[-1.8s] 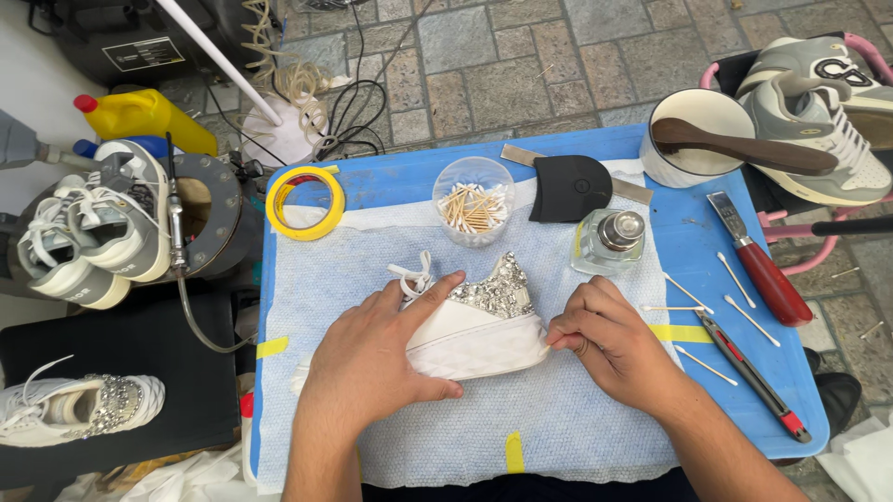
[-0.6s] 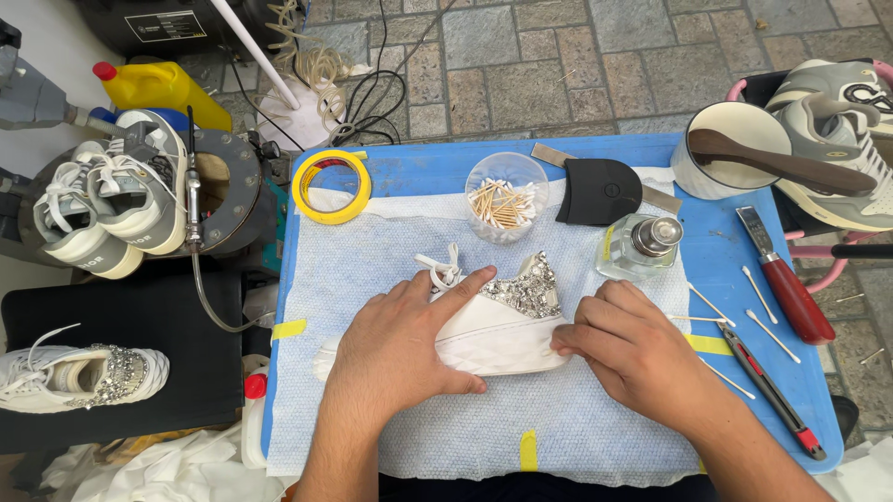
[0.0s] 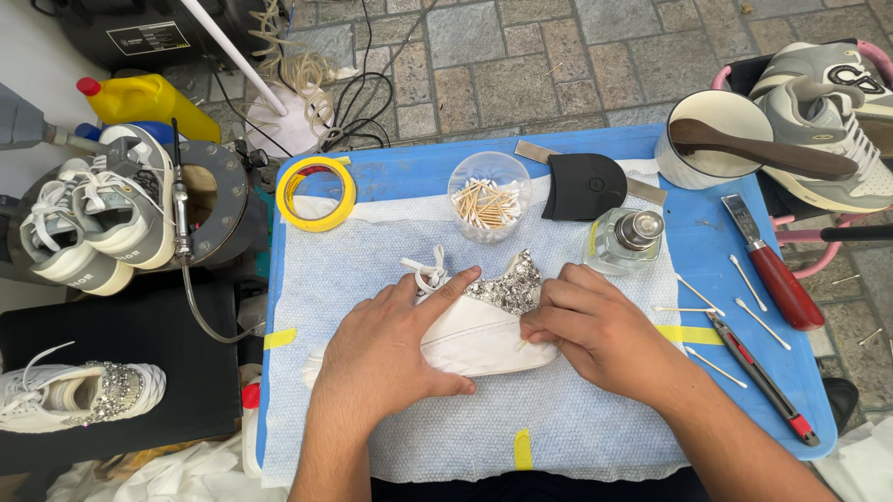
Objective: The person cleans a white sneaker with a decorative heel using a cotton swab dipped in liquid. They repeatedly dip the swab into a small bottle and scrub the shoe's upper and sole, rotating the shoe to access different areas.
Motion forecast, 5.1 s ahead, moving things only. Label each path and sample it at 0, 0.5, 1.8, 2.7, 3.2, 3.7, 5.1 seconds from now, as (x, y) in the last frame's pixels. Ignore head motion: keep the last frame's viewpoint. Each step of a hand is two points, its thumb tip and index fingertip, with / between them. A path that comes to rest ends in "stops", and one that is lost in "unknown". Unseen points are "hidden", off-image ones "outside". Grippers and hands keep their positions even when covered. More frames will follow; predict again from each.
white sneaker with rhinestone heel: (455, 330) (451, 334) (411, 336) (453, 324) (445, 336) (442, 328) (419, 327)
wooden cotton swab: (527, 343) (504, 333) (545, 314) (533, 320) (634, 271) (673, 233) (476, 341)
left hand: (473, 406)/(477, 265) (470, 406)/(477, 266) (460, 438)/(432, 390) (456, 378)/(414, 287) (434, 386)/(445, 272) (438, 371)/(443, 271) (448, 378)/(436, 268)
right hand: (534, 341)/(525, 330) (517, 335)/(508, 323) (544, 321)/(539, 309) (549, 327)/(537, 323) (640, 282)/(632, 270) (676, 247)/(678, 237) (481, 347)/(475, 331)

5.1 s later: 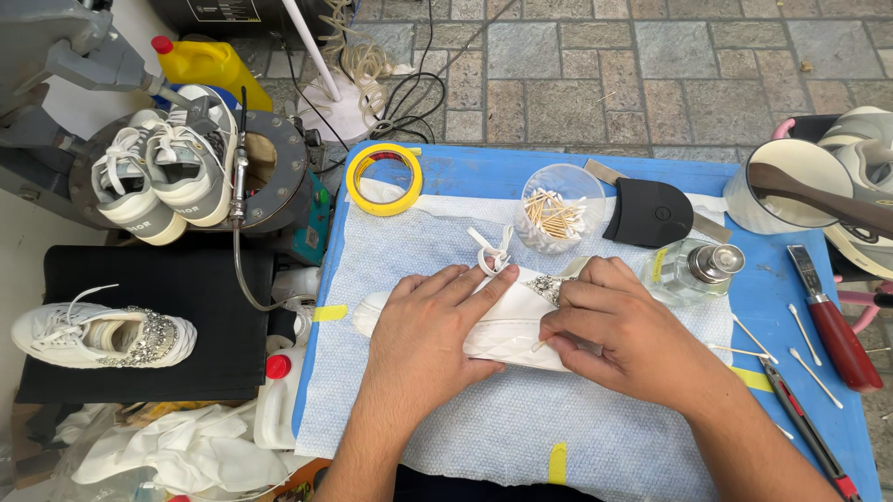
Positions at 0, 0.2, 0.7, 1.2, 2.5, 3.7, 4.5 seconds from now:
wooden cotton swab: (544, 343) (523, 329) (521, 326) (531, 336) (519, 327) (547, 355) (521, 341)
left hand: (501, 376)/(510, 265) (500, 375)/(511, 266) (500, 377)/(512, 267) (500, 377)/(512, 265) (501, 375)/(514, 266) (478, 372)/(472, 275) (484, 375)/(475, 278)
right hand: (548, 350)/(544, 333) (528, 338)/(528, 320) (526, 335)/(526, 319) (541, 348)/(542, 329) (529, 341)/(526, 320) (550, 366)/(549, 346) (522, 354)/(519, 337)

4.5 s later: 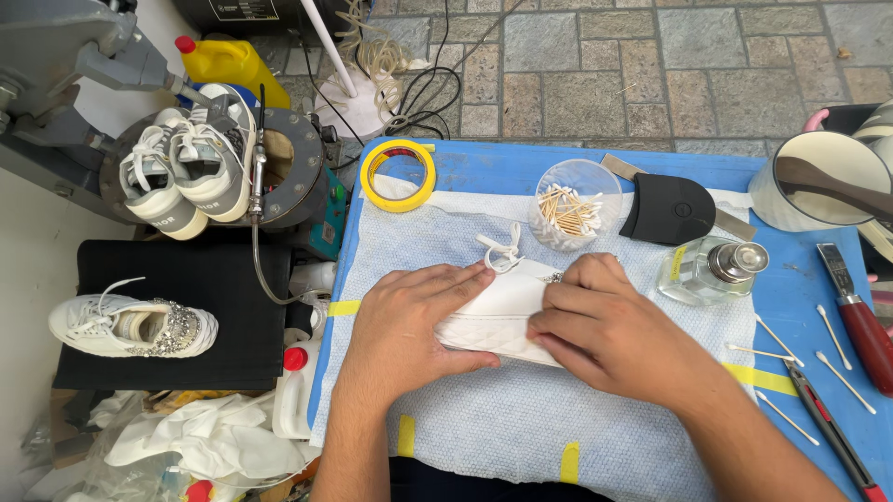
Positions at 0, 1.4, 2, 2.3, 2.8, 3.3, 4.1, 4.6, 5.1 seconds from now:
white sneaker with rhinestone heel: (497, 314) (485, 317) (492, 315) (495, 314) (522, 311) (517, 304) (483, 314) stops
wooden cotton swab: (534, 336) (503, 325) (526, 339) (575, 363) (830, 263) (808, 269) (822, 267) (768, 269) (700, 264)
left hand: (497, 370)/(489, 272) (494, 373)/(493, 276) (497, 371)/(495, 274) (498, 370)/(488, 274) (476, 326)/(470, 284) (469, 298)/(466, 276) (492, 488)/(510, 454) unknown
right hand: (535, 350)/(533, 332) (510, 331)/(510, 317) (535, 347)/(533, 332) (602, 368)/(586, 352) (811, 267)/(843, 264) (796, 271)/(832, 270) (817, 267)/(843, 277) (775, 268)/(796, 270) (693, 271)/(717, 263)

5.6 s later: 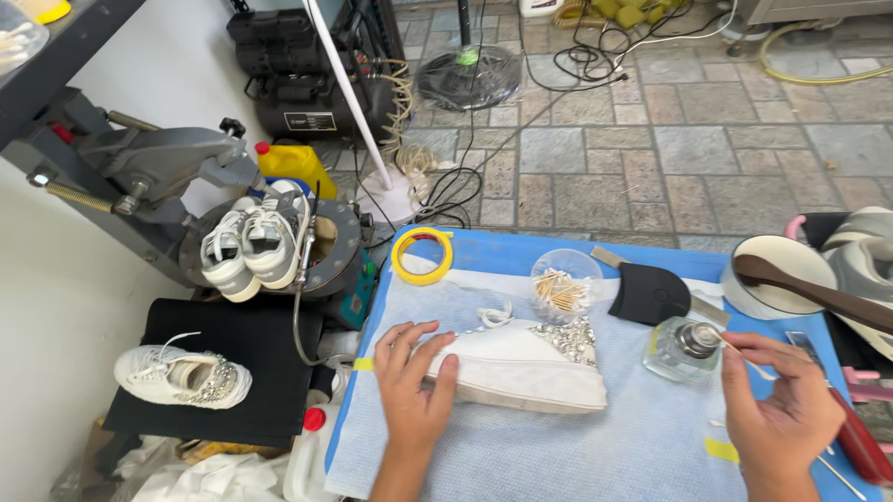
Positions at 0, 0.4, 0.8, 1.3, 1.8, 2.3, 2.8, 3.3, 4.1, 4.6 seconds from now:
white sneaker with rhinestone heel: (505, 367) (512, 382) (500, 408) (496, 401) stops
wooden cotton swab: (742, 354) (668, 414) (517, 394) (519, 396) (506, 381) (515, 396) (511, 402) (515, 397) (512, 377) (515, 404)
left hand: (463, 364)/(451, 337) (449, 352)/(456, 336) (454, 340)/(469, 328) (456, 336)/(468, 326) (454, 337)/(468, 327) (452, 340)/(471, 324) (453, 341)/(471, 324) (453, 342)/(471, 322) (454, 342)/(473, 316) (453, 341)/(467, 305)
right hand: (729, 353)/(751, 359) (659, 412)/(675, 410) (522, 409)/(513, 394) (506, 406)/(506, 395) (504, 399)/(508, 388) (504, 402)/(519, 394) (510, 413)/(518, 403) (508, 405)/(517, 396) (508, 391)/(515, 384) (514, 414)/(521, 404)

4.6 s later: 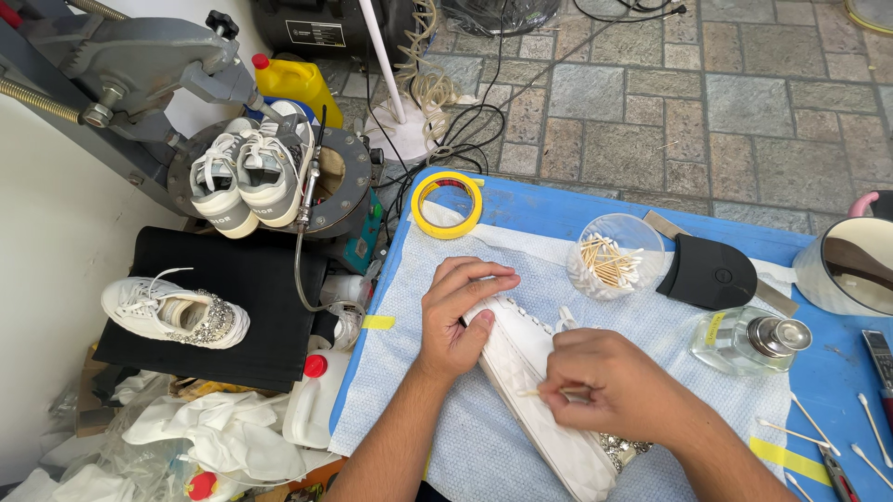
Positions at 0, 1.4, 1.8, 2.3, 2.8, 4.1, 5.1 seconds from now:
wooden cotton swab: (553, 392) (845, 364) (545, 365) (537, 352) (535, 343) (544, 352) (525, 329)
left hand: (491, 318)/(512, 279) (483, 295)/(486, 261) (482, 289)/(492, 267) (479, 292)/(492, 266) (479, 294)/(492, 259) (452, 285)/(491, 258) (459, 280)/(492, 261)
right hand: (550, 402)/(559, 393) (806, 362)/(820, 348) (541, 383)/(535, 367) (517, 368)/(537, 366) (516, 357)/(534, 357) (520, 365)/(541, 362) (504, 346)/(533, 344)

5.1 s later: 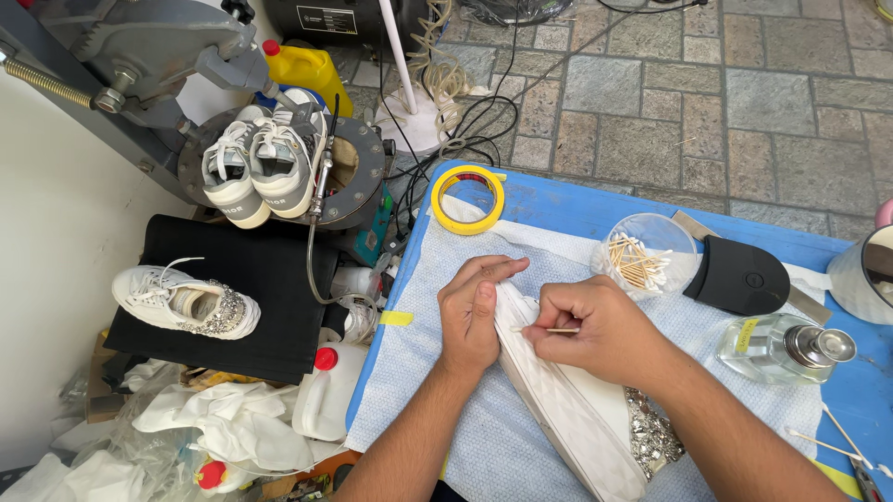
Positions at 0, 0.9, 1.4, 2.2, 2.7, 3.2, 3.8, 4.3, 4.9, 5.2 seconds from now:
white sneaker with rhinestone heel: (569, 390) (577, 395) (572, 391) (573, 380) (571, 385) (573, 391) (610, 410) stops
wooden cotton swab: (553, 330) (555, 357) (548, 378) (547, 400) (549, 375) (564, 382) hidden hidden hidden hidden
wooden cotton swab: hidden hidden hidden hidden hidden hidden hidden hidden (813, 376) outside
left hand: (487, 279)/(519, 260) (491, 282)/(521, 263) (490, 280)/(517, 263) (493, 283)/(519, 264) (490, 280)/(518, 267) (490, 283)/(519, 272) (598, 251)/(597, 238) (647, 256)/(645, 255) (843, 404)/(832, 376) (636, 301)/(629, 271)
right hand: (530, 348)/(560, 347) (534, 360)/(564, 357) (528, 375)/(553, 377) (525, 382)/(551, 394) (524, 364)/(550, 373) (546, 372)/(567, 378) outside outside (765, 391)/(818, 366) outside

